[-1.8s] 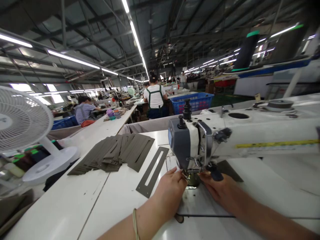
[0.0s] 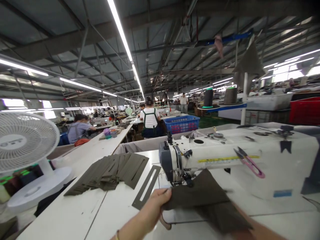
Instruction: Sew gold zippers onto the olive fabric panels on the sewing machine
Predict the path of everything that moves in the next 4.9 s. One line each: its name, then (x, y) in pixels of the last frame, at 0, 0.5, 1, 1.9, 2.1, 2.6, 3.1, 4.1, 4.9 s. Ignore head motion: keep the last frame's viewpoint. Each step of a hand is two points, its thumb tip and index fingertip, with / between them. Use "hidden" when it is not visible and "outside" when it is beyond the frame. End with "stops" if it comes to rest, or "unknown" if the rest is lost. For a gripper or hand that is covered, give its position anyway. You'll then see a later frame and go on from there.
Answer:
olive fabric panel with gold zipper and slotted trim: (202, 197) (210, 210) (213, 214) (210, 214) (212, 216) (210, 213) (209, 212) (207, 227) (202, 236)
left hand: (176, 194)/(185, 205) outside/(230, 239) (183, 207)/(185, 205) (177, 200)/(179, 199) (178, 200)/(180, 201) (179, 198)/(179, 200) (177, 196)/(177, 199) (180, 230)/(184, 222) (187, 211)/(188, 205)

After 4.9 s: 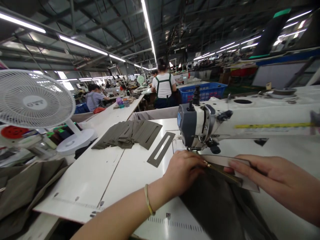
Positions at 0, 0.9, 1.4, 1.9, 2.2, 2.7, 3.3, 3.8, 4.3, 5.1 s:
olive fabric panel with gold zipper and slotted trim: (218, 193) (238, 161) (240, 187) (236, 189) (232, 196) (226, 196) (224, 194) (228, 199) (229, 199) (229, 186)
left hand: (203, 172)/(206, 167) (192, 164)/(192, 167) (195, 164)/(193, 168) (193, 175)/(192, 178) (193, 175)/(193, 174) (189, 172)/(191, 172) (188, 166)/(190, 161) (194, 168)/(197, 167) (195, 167)/(197, 167) (188, 171)/(195, 168)

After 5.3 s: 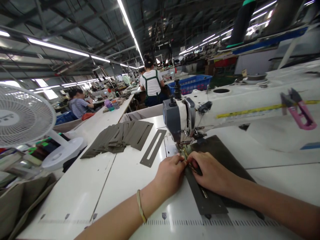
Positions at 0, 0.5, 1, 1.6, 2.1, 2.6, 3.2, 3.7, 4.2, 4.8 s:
olive fabric panel with gold zipper and slotted trim: (218, 175) (216, 176) (219, 173) (210, 162) (207, 155) (205, 156) (203, 155) (203, 154) (203, 154) (205, 152)
left hand: (183, 168)/(189, 164) (185, 170)/(190, 164) (189, 170)/(191, 169) (186, 163)/(188, 164) (181, 158)/(185, 158) (182, 165)/(188, 161) (185, 163)/(189, 160) (185, 164)/(189, 161) (184, 164)/(188, 160) (184, 163)/(188, 164)
right hand: (194, 167)/(190, 166) (196, 164)/(191, 166) (202, 177)/(191, 165) (195, 162)/(186, 154) (189, 153)/(184, 152) (191, 154)/(186, 152) (189, 150)/(190, 151) (188, 149)/(192, 150) (189, 152)/(188, 149) (198, 168)/(186, 160)

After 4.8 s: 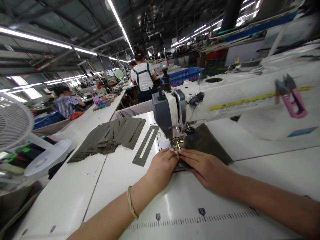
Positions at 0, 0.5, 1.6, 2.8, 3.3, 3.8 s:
olive fabric panel with gold zipper and slotted trim: (198, 148) (196, 145) (196, 141) (194, 139) (193, 141) (209, 165)
left hand: (177, 161)/(181, 161) (179, 166)/(180, 158) (173, 156)/(176, 156) (174, 152)/(175, 153) stops
right hand: (191, 165)/(179, 158) (188, 156)/(180, 156) (187, 152)/(177, 152) (187, 146)/(178, 150) (182, 147)/(183, 143) (201, 196)/(193, 180)

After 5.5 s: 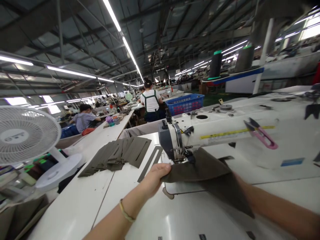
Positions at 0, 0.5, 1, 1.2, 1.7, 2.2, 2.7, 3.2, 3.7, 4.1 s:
olive fabric panel with gold zipper and slotted trim: (207, 173) (211, 184) (210, 183) (210, 184) (209, 184) (210, 184) (208, 180) (209, 182) (213, 181) (234, 219)
left hand: (177, 170)/(180, 182) (236, 232)/(240, 213) (181, 179)/(183, 176) (177, 175)/(179, 175) (179, 174)/(181, 177) (179, 172)/(180, 175) (178, 169)/(179, 172) (178, 169)/(179, 171) (177, 173)/(177, 169) (199, 218)/(193, 209)

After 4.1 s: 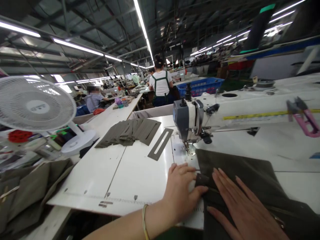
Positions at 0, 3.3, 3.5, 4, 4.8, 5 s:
olive fabric panel with gold zipper: hidden hidden (250, 197) (239, 187) (243, 185) (244, 188)
olive slotted trim strip: (161, 143) (175, 156) (179, 161) stops
left hand: (206, 189)/(201, 181) (188, 187)/(182, 171) (186, 197)/(190, 181) (230, 211)/(240, 217) (250, 191)/(263, 199) (225, 182)/(234, 184)

